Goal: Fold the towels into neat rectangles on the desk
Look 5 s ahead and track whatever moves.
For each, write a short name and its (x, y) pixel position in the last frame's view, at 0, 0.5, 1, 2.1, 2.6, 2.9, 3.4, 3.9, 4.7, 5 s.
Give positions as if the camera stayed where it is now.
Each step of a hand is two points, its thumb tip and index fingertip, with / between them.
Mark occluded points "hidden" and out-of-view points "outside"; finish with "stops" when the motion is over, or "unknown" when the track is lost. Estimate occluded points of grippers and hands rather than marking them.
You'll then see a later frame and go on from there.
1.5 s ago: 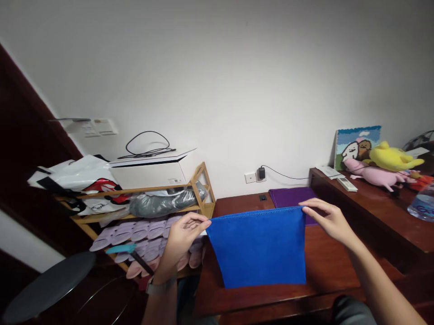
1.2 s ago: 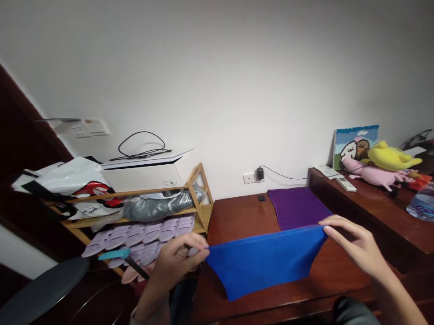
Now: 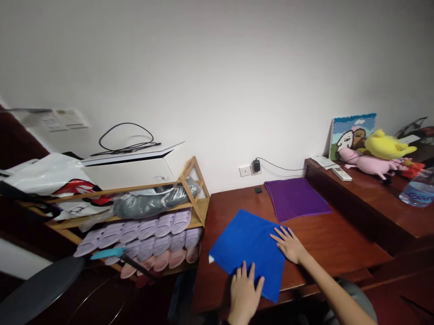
blue towel: (250, 250) (256, 260) (253, 257) stops
left hand: (258, 275)/(252, 262) (241, 255)/(237, 241) (241, 259)/(235, 245) (231, 233)/(227, 224) (231, 232)/(228, 223) (269, 233)/(266, 223) (234, 234)/(231, 225) (234, 234)/(231, 225) (237, 244)/(232, 233) (232, 245)/(227, 234)
right hand: (277, 244)/(270, 234) (270, 250)/(271, 236) (271, 229)/(271, 220) (272, 230)/(273, 220) (269, 229)/(271, 219) (271, 230)/(271, 219) (270, 229)/(272, 218) (272, 229)/(273, 219) (272, 229)/(273, 219) (276, 234)/(276, 223)

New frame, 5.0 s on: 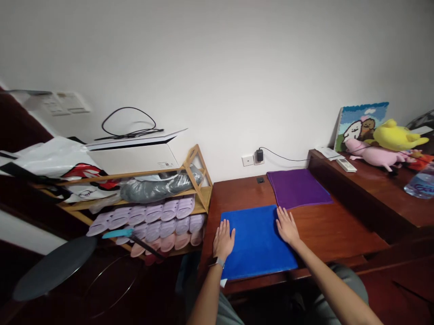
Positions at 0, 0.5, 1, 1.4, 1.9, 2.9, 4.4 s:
left hand: (233, 230)/(228, 220) (237, 226)/(232, 216) (250, 237)/(243, 225) (233, 238)/(226, 228) (263, 237)/(260, 224) (227, 242)/(224, 230) (228, 219)/(225, 210)
right hand: (277, 221)/(277, 211) (274, 231)/(275, 219) (276, 234)/(276, 222) (276, 242)/(278, 228) (276, 243)/(277, 229) (269, 213)/(271, 205) (274, 228)/(275, 217)

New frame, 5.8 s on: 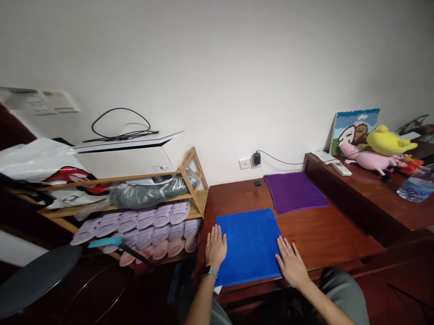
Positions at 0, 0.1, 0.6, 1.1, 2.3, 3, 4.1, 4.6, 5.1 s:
left hand: (223, 236)/(219, 226) (227, 236)/(225, 225) (245, 240)/(239, 229) (234, 241)/(228, 229) (261, 221)/(258, 212) (227, 223)/(223, 216) (229, 236)/(222, 226) (242, 236)/(238, 226) (239, 247)/(233, 234)
right hand: (276, 256)/(277, 240) (276, 256)/(277, 240) (276, 255)/(276, 239) (266, 223)/(267, 213) (266, 220)/(266, 211) (267, 229)/(269, 218) (270, 232)/(271, 221) (272, 239)/(273, 227) (272, 239)/(273, 227)

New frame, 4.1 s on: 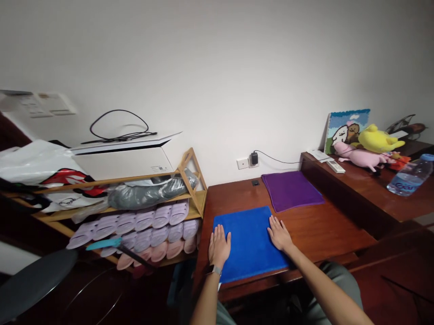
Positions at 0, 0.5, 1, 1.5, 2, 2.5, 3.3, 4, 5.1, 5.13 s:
left hand: (229, 234)/(221, 225) (241, 234)/(238, 224) (239, 244)/(232, 233) (225, 248)/(217, 237) (275, 250)/(271, 234) (222, 253)/(215, 240) (253, 234)/(248, 221) (227, 226)/(219, 219) (214, 225)/(210, 219) (213, 226)/(210, 220)
right hand: (269, 229)/(269, 218) (271, 235)/(271, 224) (271, 236)/(272, 224) (274, 251)/(274, 236) (275, 252)/(274, 237) (275, 251)/(275, 237) (265, 223)/(267, 213) (264, 220)/(266, 211) (263, 216)/(264, 208) (263, 216)/(264, 208)

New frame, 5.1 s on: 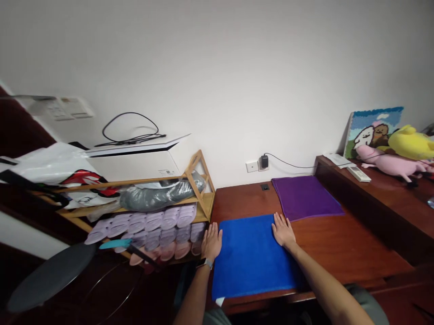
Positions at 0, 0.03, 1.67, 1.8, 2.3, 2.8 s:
blue towel: (254, 255) (254, 255) (269, 265) (285, 277) (326, 203) (308, 178)
left hand: (221, 230)/(217, 223) (220, 231)/(217, 223) (219, 287)/(227, 281) (230, 261)/(232, 257) (284, 174)/(279, 178) (292, 189)/(290, 190)
right hand: (273, 224)/(274, 214) (273, 224)/(275, 214) (328, 282)/(312, 270) (355, 262)/(338, 246) (355, 167)/(351, 168) (341, 181)/(336, 179)

